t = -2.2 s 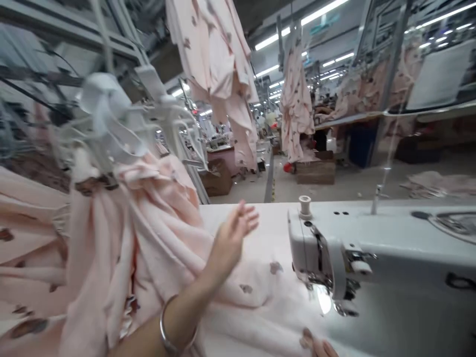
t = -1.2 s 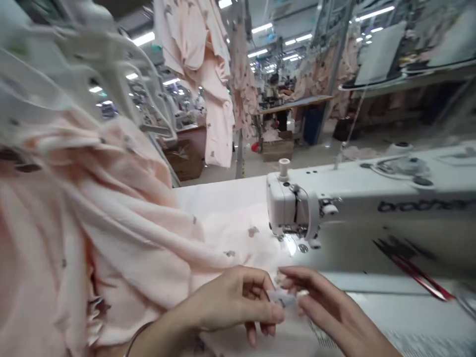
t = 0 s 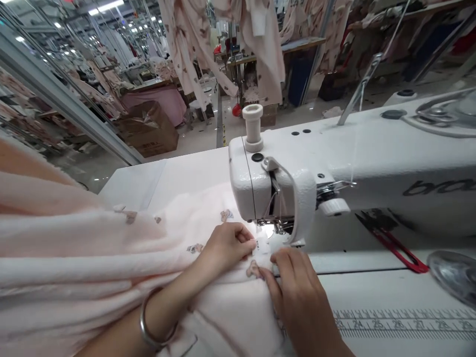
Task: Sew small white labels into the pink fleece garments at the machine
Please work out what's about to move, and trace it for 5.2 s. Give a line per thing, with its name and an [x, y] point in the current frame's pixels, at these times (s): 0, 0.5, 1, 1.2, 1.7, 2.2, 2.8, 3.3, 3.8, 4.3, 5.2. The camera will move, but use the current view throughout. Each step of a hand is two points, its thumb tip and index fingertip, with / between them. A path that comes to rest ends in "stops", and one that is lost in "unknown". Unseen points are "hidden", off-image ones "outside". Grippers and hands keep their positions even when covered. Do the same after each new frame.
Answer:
pink fleece garment: [141, 258] [153, 247] [152, 250] [147, 251] [147, 248] [145, 246] [144, 248] [140, 250] [149, 243] [147, 241] [24, 295]
small white label: [263, 245] [260, 244] [259, 243] [256, 244] [260, 243] [258, 234] [258, 232] [256, 232] [257, 231] [256, 227] hidden
left hand: [254, 244]/[251, 247] [255, 241]/[253, 246] [255, 241]/[253, 244] [239, 250]/[245, 245] [242, 270]/[263, 254] [240, 260]/[257, 250] [241, 260]/[257, 248] [239, 260]/[256, 243] [240, 257]/[256, 245] [243, 246]/[253, 234] unknown
right hand: [266, 264]/[271, 266] [269, 271]/[266, 248] [269, 271]/[266, 247] [268, 271]/[265, 248] [268, 270]/[265, 248] [279, 256]/[263, 238] [282, 262]/[265, 242] [280, 259]/[262, 239] [283, 260]/[264, 239] [280, 256]/[265, 238] unknown

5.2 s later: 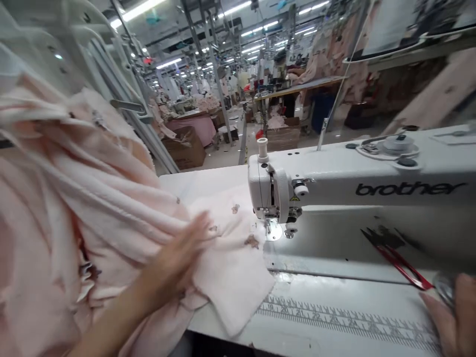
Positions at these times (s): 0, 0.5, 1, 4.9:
pink fleece garment: [183, 94] [182, 53] stops
pink fleece garment: hidden outside [134, 227] [158, 247]

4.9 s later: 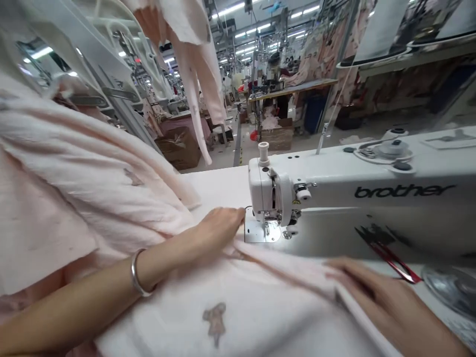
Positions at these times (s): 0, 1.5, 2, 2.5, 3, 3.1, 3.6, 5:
pink fleece garment: [156, 253] [133, 234] [133, 234] [133, 234] [133, 234] [133, 234] [162, 232] [181, 233]
small white label: hidden hidden hidden [271, 275] [267, 284] [266, 289] [270, 251] [273, 259]
left hand: [235, 232]/[239, 234] [203, 169]/[203, 159] [161, 91]/[170, 97] [250, 286]/[254, 266] [249, 269]/[239, 277] [250, 272]/[242, 276] [265, 235]/[261, 240] [260, 248]/[267, 241]

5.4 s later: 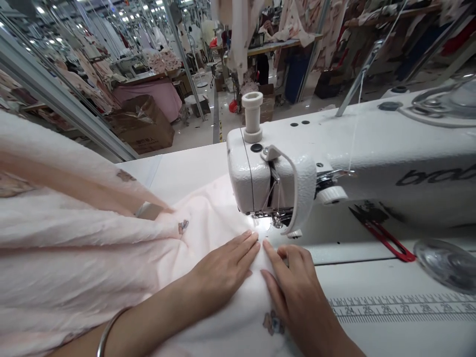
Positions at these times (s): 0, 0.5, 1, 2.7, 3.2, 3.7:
pink fleece garment: [138, 248] [135, 242] [136, 241] outside stops
small white label: [261, 239] [258, 232] [256, 227] [242, 219] hidden hidden
left hand: [252, 269]/[261, 245] [243, 260]/[257, 244] [240, 256]/[255, 237] unknown
right hand: [269, 268]/[265, 240] [277, 257]/[261, 235] [273, 251]/[257, 229] unknown

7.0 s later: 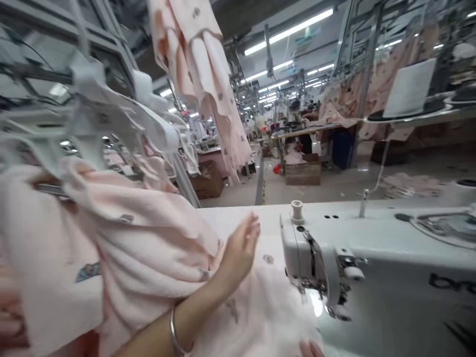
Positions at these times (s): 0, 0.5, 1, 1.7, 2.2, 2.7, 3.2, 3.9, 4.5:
pink fleece garment: hidden [156, 284] [156, 284] [156, 284] [202, 279] [208, 283] [204, 282] [205, 283] [205, 279]
small white label: hidden hidden outside [302, 343] [309, 320] [310, 319] [307, 320] [311, 323] [306, 310]
left hand: [253, 231]/[253, 216] [201, 171]/[203, 172] outside [298, 331]/[291, 339] [307, 311]/[301, 318] [304, 313]/[297, 324] [294, 319]/[298, 308] outside/[311, 331] [293, 347]/[307, 321]

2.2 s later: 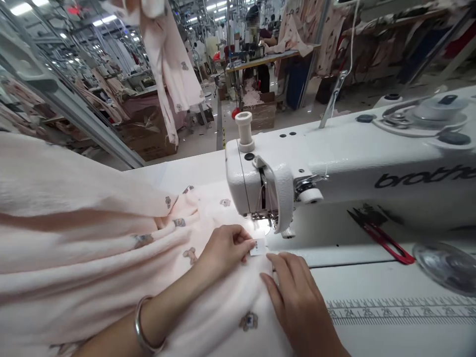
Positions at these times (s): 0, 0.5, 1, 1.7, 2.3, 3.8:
pink fleece garment: [138, 253] [152, 251] [145, 253] [147, 253] [146, 249] [153, 240]
small white label: [258, 247] [259, 246] [256, 248] [259, 249] [256, 240] [252, 227]
left hand: [256, 241]/[252, 247] [254, 243]/[248, 253] [245, 251]/[249, 240] [249, 280]/[259, 255] [245, 272]/[256, 248] [238, 244]/[249, 227]
right hand: [271, 273]/[268, 259] [268, 276]/[266, 251] [267, 274]/[264, 253] [267, 273]/[265, 250] [266, 260]/[261, 243] [265, 253]/[259, 235]

